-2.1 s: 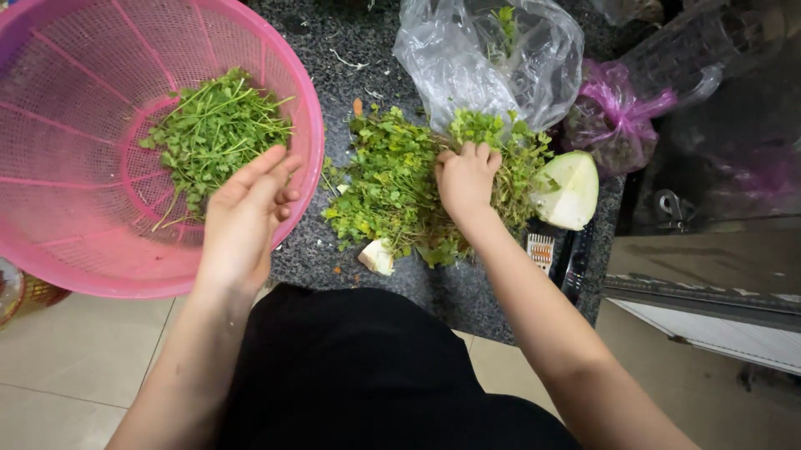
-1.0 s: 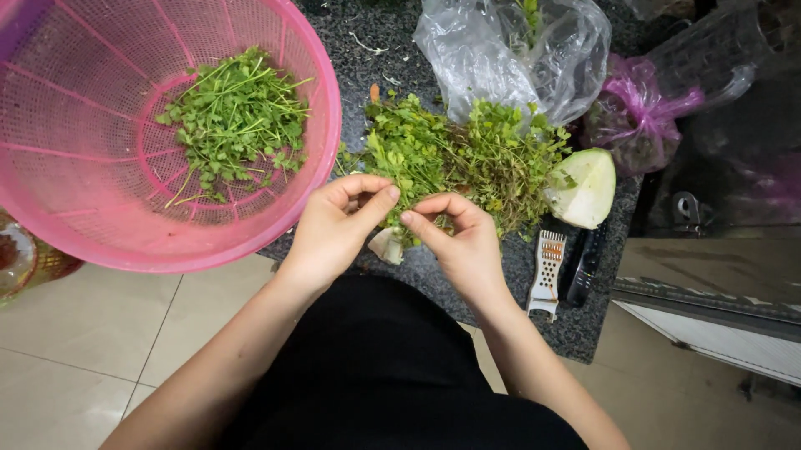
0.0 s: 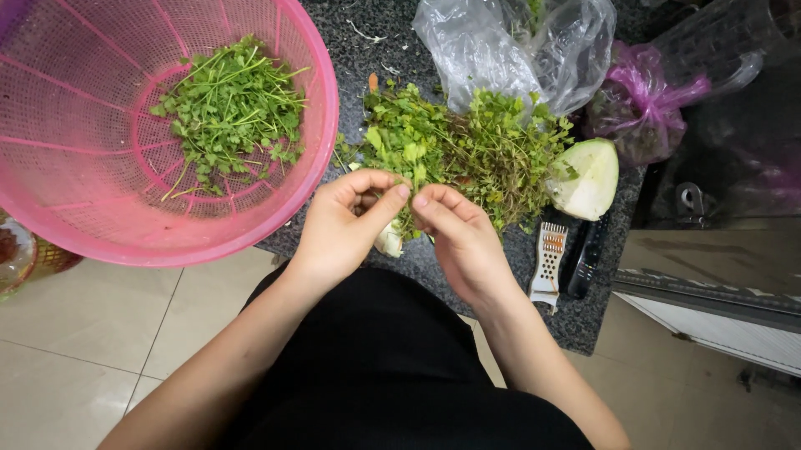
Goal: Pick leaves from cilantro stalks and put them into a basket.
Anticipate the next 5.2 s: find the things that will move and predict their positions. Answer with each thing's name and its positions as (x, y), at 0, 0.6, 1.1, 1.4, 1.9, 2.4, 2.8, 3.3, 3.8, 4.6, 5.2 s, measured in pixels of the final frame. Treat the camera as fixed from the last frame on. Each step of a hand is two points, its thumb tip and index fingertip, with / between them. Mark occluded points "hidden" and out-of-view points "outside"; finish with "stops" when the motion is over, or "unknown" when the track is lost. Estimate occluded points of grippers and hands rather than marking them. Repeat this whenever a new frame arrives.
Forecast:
cilantro sprig: (408, 172) (397, 177) (392, 177) (302, 136) hidden hidden hidden hidden hidden hidden hidden
cilantro sprig: hidden hidden hidden hidden hidden (433, 150) (400, 165) (396, 166) (387, 163) (386, 186) hidden
left hand: (402, 195)/(404, 190) (394, 187)/(399, 183) (404, 195)/(402, 188) (343, 161)/(346, 154) (296, 159)/(290, 137) (352, 187)/(362, 172) (406, 192)/(414, 184) (397, 192)/(401, 187) (387, 186)/(392, 177) (406, 206)/(406, 204) (270, 151)/(280, 144)
right hand: (424, 201)/(417, 203) (414, 203)/(401, 203) (425, 197)/(418, 210) (455, 194)/(450, 191) (455, 151)/(459, 150) (443, 177)/(447, 175) (421, 215)/(422, 209) (418, 203)/(418, 202) (418, 200)/(413, 201) (456, 173)/(451, 176) (442, 175)/(443, 170)

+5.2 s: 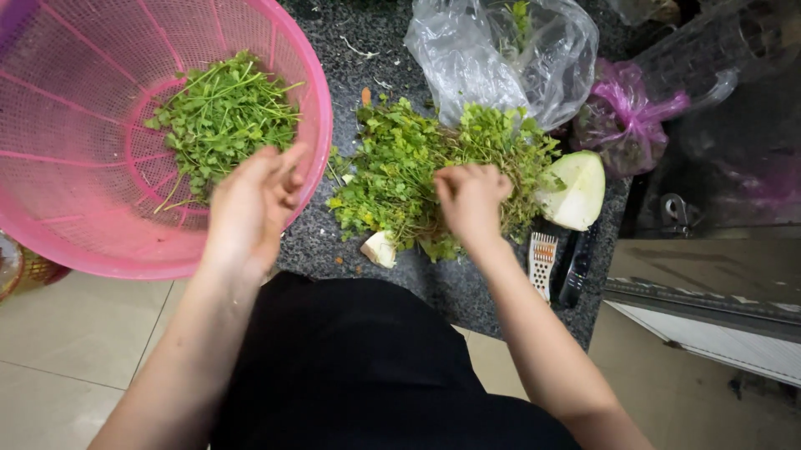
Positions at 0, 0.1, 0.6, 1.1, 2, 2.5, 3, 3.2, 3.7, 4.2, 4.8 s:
cilantro sprig: hidden hidden (430, 158) (416, 156) (389, 164) (377, 183) hidden hidden hidden hidden hidden
left hand: (272, 156)/(282, 150) (290, 161)/(291, 144) (358, 188)/(366, 172) (401, 182)/(404, 182) (388, 172)/(386, 177) (397, 190)/(391, 179) (293, 156)/(286, 133) (348, 177)/(352, 156) (375, 198)/(383, 183) (417, 189)/(412, 182) (401, 177)/(401, 188)
right hand: (441, 182)/(441, 177) (426, 181)/(427, 176) (428, 183)/(431, 183) (417, 198)/(418, 188) (412, 199)/(404, 202) (448, 179)/(442, 186) (455, 179)/(455, 169) (430, 172)/(432, 159) (443, 172)/(442, 168) (429, 190)/(427, 176) (439, 186)/(445, 171)

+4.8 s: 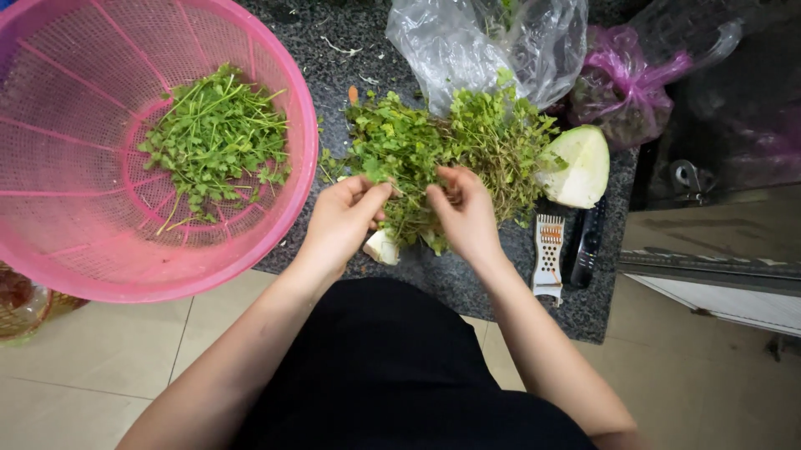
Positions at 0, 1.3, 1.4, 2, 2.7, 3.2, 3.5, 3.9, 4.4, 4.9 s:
cilantro sprig: (400, 181) (381, 190) (381, 190) (391, 196) hidden hidden hidden hidden hidden hidden
left hand: (386, 187)/(388, 197) (362, 181)/(356, 176) (359, 181)/(358, 172) (378, 197)/(375, 180) (189, 174)/(169, 160) (310, 233)/(377, 208) outside outside outside (26, 429)/(43, 392)
right hand: (429, 190)/(434, 174) (403, 196)/(400, 199) (403, 195)/(401, 198) (410, 196)/(412, 202) (469, 182)/(470, 177) (296, 319)/(266, 279) (237, 314)/(236, 300) (121, 326)/(119, 321) (106, 232)/(116, 214) (71, 286)/(93, 295)

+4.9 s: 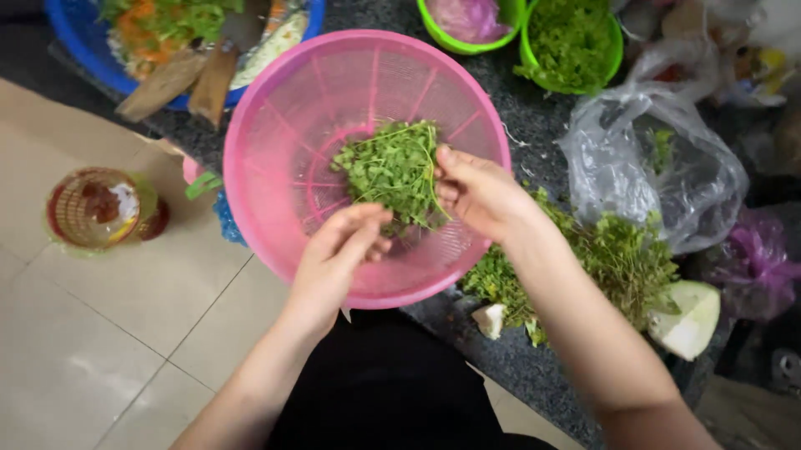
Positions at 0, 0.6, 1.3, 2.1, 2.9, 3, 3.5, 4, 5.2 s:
pink plastic colander basket: (368, 169) (368, 169) (368, 169) (368, 169) (368, 169) (368, 169) (368, 169) (368, 169) (390, 150)
thin cilantro stalk: (432, 181) (635, 213) hidden hidden hidden hidden hidden hidden hidden
thin cilantro stalk: hidden hidden hidden (521, 173) (543, 195) (546, 187) (513, 202) hidden hidden
left hand: (370, 227)/(378, 210) (451, 184)/(452, 188) (441, 200)/(441, 183) (454, 192)/(457, 190) (483, 169)/(489, 164) (484, 164)/(494, 164) (485, 208)/(491, 202) (484, 178)/(492, 105) (345, 138)/(344, 76)
right hand: (443, 150)/(438, 166) (660, 202)/(642, 219) (475, 207)/(480, 193) (527, 182)/(519, 178) (560, 191)/(552, 191) (556, 193)/(548, 188) (533, 212)/(532, 199) (669, 213)/(694, 208) (532, 176)/(530, 167)

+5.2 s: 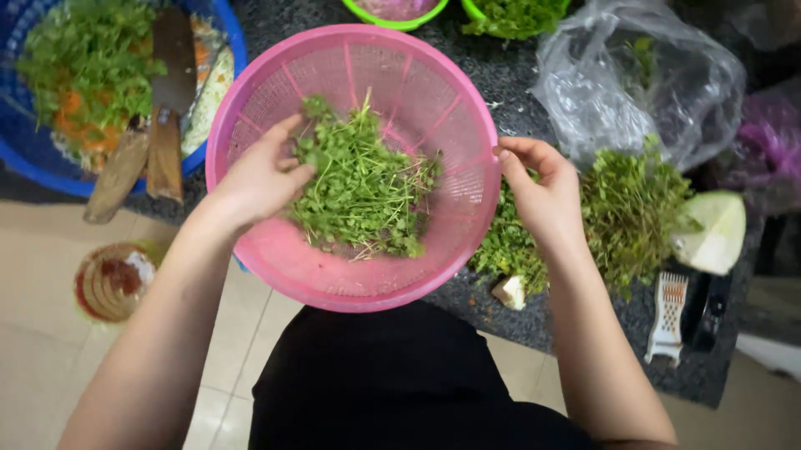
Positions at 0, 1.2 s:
pink plastic colander basket: (353, 169) (332, 175)
heap of picked cilantro leaves: (360, 183) (315, 188)
left hand: (310, 170)/(293, 110) (292, 260)/(294, 222)
right hand: (502, 154)/(499, 144) (316, 207)/(317, 200)

